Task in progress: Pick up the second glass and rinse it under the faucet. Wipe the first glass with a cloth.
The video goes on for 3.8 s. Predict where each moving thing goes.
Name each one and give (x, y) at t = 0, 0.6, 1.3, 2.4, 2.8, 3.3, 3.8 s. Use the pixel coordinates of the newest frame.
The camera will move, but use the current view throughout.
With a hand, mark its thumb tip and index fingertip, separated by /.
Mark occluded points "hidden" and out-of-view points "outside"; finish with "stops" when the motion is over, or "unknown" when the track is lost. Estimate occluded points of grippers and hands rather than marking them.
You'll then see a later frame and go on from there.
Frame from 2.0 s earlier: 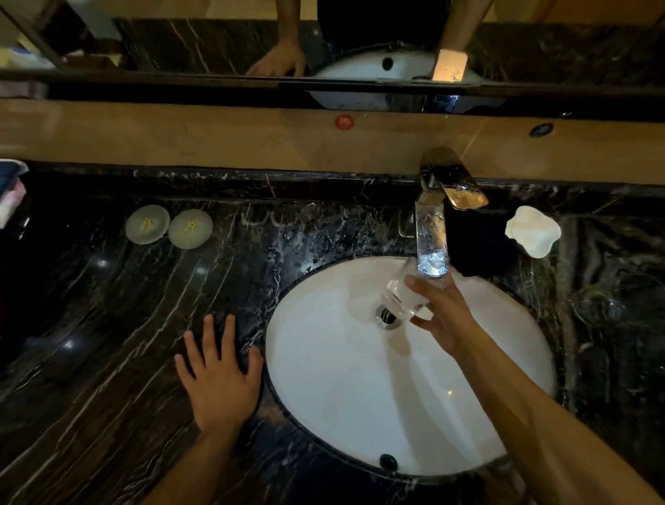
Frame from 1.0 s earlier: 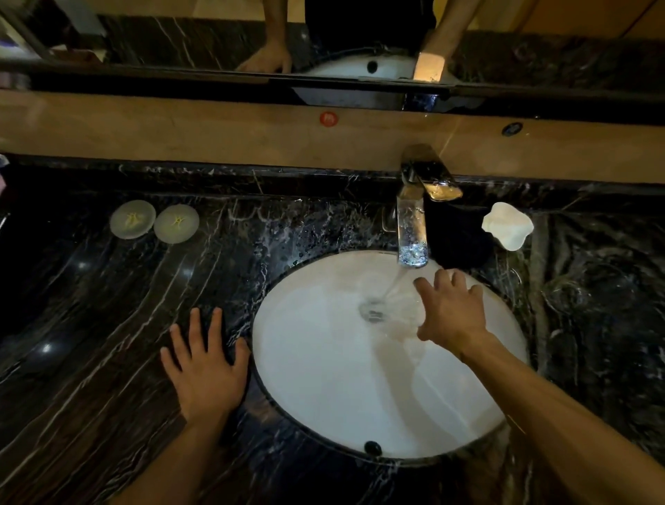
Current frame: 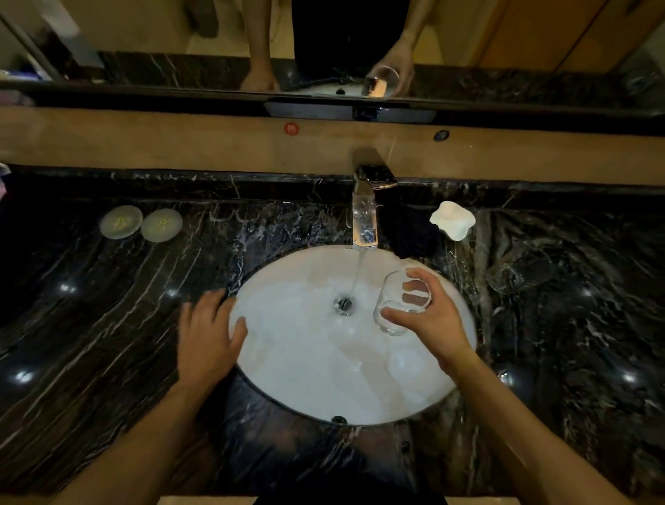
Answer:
clear drinking glass: (401, 303) (422, 326) (428, 330) (585, 349) (608, 329) (601, 327) (601, 329)
left hand: (240, 319)/(229, 303) (388, 199)/(394, 164) (374, 229)/(386, 184) (507, 412)/(507, 372) (517, 424)/(512, 379) (518, 425)/(514, 380) (477, 359)/(482, 337)
right hand: (382, 310)/(405, 272) (398, 341)/(425, 297) (419, 355)/(425, 300) (564, 358)/(597, 322) (586, 345)/(616, 307) (581, 342)/(609, 304) (571, 323)/(617, 286)

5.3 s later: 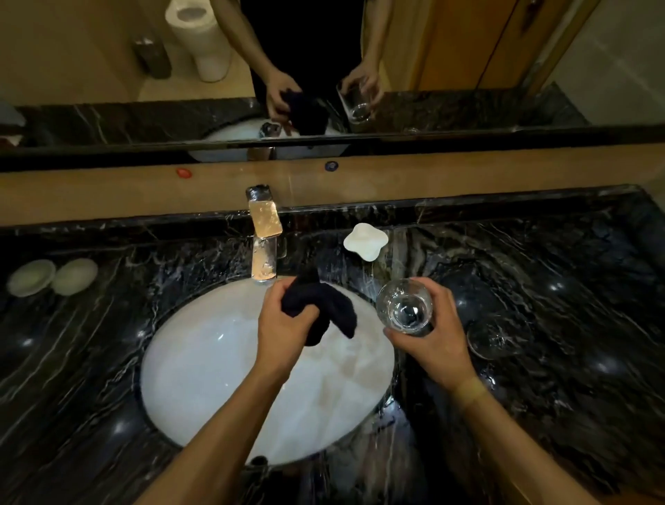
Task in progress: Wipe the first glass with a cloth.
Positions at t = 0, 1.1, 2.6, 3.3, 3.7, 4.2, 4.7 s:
clear drinking glass: (405, 307) (363, 311) (329, 337) (332, 341) (323, 331) (328, 339) (310, 327)
dark cloth: (319, 305) (273, 335) (302, 395) (329, 359) (304, 376) (326, 357) (291, 372)
left hand: (312, 312)/(307, 289) (294, 347)/(267, 289) (333, 377)/(337, 342) (324, 379)/(348, 331) (336, 352)/(333, 330) (343, 379)/(342, 329) (327, 371)/(329, 329)
right hand: (387, 334)/(407, 283) (352, 341)/(356, 279) (308, 364)/(302, 291) (331, 304)/(323, 327) (334, 294)/(315, 301) (328, 302)/(323, 320) (316, 307)/(308, 289)

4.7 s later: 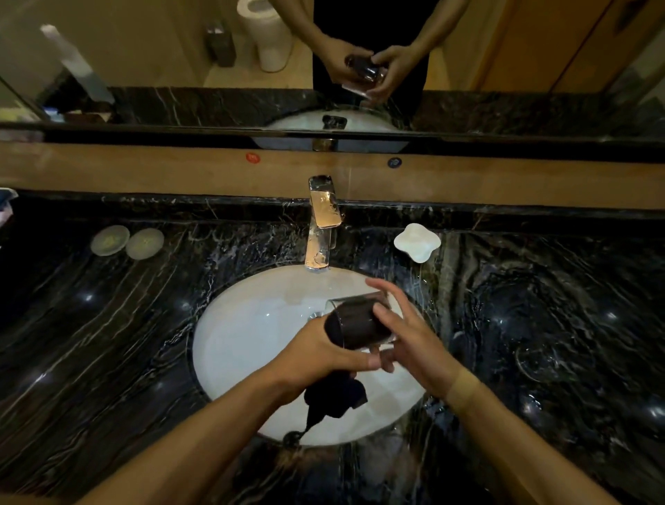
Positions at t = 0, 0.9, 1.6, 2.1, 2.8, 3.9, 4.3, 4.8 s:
clear drinking glass: (361, 320) (366, 339) (379, 342) (366, 328) (363, 333) (366, 378) (362, 352) (382, 361)
dark cloth: (343, 359) (344, 373) (373, 357) (352, 357) (350, 361) (349, 389) (331, 374) (308, 338)
left hand: (377, 365)/(382, 324) (378, 384)/(386, 337) (367, 377)/(387, 331) (386, 378)/(387, 333) (380, 368)/(374, 331) (333, 379)/(362, 376) (368, 388)/(371, 365) (331, 351)/(325, 341)
right hand: (373, 300)/(363, 281) (378, 315)/(372, 294) (379, 301)/(365, 333) (379, 298)/(373, 306) (372, 303)/(364, 293) (355, 332)/(343, 364) (354, 407)/(343, 314) (380, 358)/(350, 319)

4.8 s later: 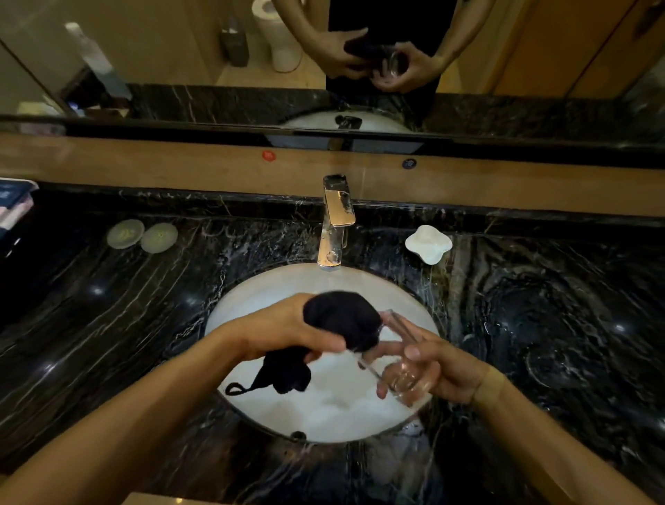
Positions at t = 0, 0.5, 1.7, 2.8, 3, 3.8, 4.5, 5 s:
clear drinking glass: (395, 359) (402, 314) (402, 323) (393, 324) (389, 314) (390, 310) (390, 313) (400, 313)
dark cloth: (322, 333) (374, 300) (381, 306) (359, 307) (357, 300) (356, 299) (359, 299) (372, 297)
left hand: (346, 347)/(339, 337) (396, 314)/(387, 272) (402, 322)/(398, 284) (367, 315)/(367, 275) (367, 310)/(366, 271) (368, 310)/(370, 271) (369, 303)/(372, 266) (383, 309)/(382, 270)
right hand: (394, 356)/(363, 317) (397, 292)/(404, 286) (420, 281)/(383, 299) (428, 275)/(385, 291) (405, 278)/(392, 278) (387, 280)/(388, 275) (409, 278)/(387, 283) (423, 280)/(386, 287)

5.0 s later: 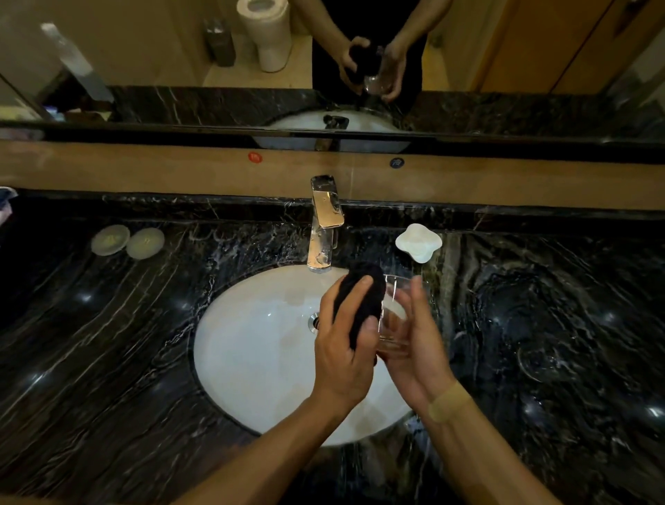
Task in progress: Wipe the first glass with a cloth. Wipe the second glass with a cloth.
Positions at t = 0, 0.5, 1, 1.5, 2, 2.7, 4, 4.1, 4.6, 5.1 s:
clear drinking glass: (542, 359) (542, 359) (542, 359) (542, 359) (542, 359) (556, 358) (583, 402) (582, 402) (582, 404) (581, 370)
clear drinking glass: (390, 314) (392, 323) (410, 319) (478, 303) (482, 311) (506, 321) stops
dark cloth: (362, 299) (370, 306) (379, 331) (374, 343) (405, 352) (504, 390) (581, 403) (585, 402) (590, 422) (587, 370)
left hand: (372, 310)/(371, 271) (383, 318)/(385, 282) (374, 312)/(381, 290) (374, 340)/(381, 317) (407, 357)/(415, 333) (499, 394)/(507, 369) (610, 455)/(612, 397) (615, 457)/(615, 396) (574, 446)/(593, 413) (616, 414)/(593, 363)
right hand: (412, 280)/(377, 288) (397, 286)/(372, 287) (434, 283)/(385, 282) (447, 307)/(488, 288) (454, 317)/(505, 293) (526, 369)/(583, 351) (586, 450)/(582, 368) (580, 448)/(583, 368) (593, 457)/(581, 370) (625, 361)/(596, 350)

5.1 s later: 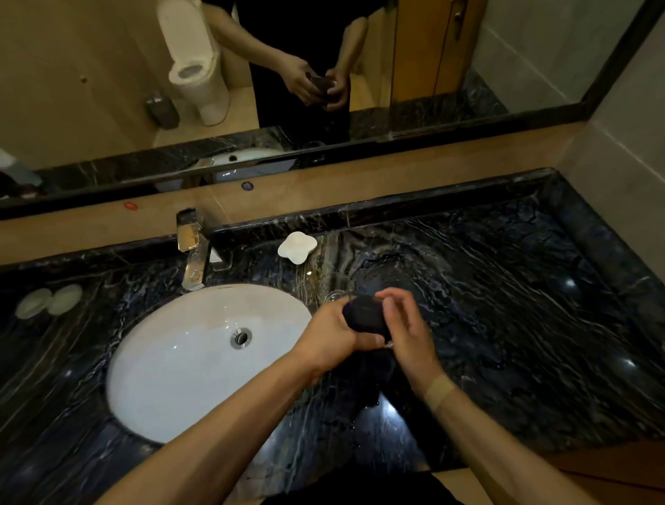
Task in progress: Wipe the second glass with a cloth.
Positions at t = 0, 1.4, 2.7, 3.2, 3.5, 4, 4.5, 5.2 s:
clear drinking glass: (371, 319) (365, 334) (344, 307) (335, 314) (342, 311) (343, 315) (353, 324) (345, 310)
dark cloth: (365, 317) (359, 344) (336, 307) (329, 317) (335, 312) (337, 318) (349, 336) (343, 318)
left hand: (382, 345)/(375, 310) (359, 378)/(373, 322) (361, 339)/(353, 289) (337, 348)/(341, 299) (353, 343)/(348, 292) (342, 346)/(345, 302) (349, 351)/(363, 310) (353, 335)/(350, 302)
right hand: (384, 302)/(375, 299) (363, 297)/(341, 311) (349, 276)/(343, 282) (339, 282)/(322, 294) (350, 281)/(338, 293) (348, 279)/(327, 299) (345, 293)/(348, 324) (342, 277)/(341, 309)

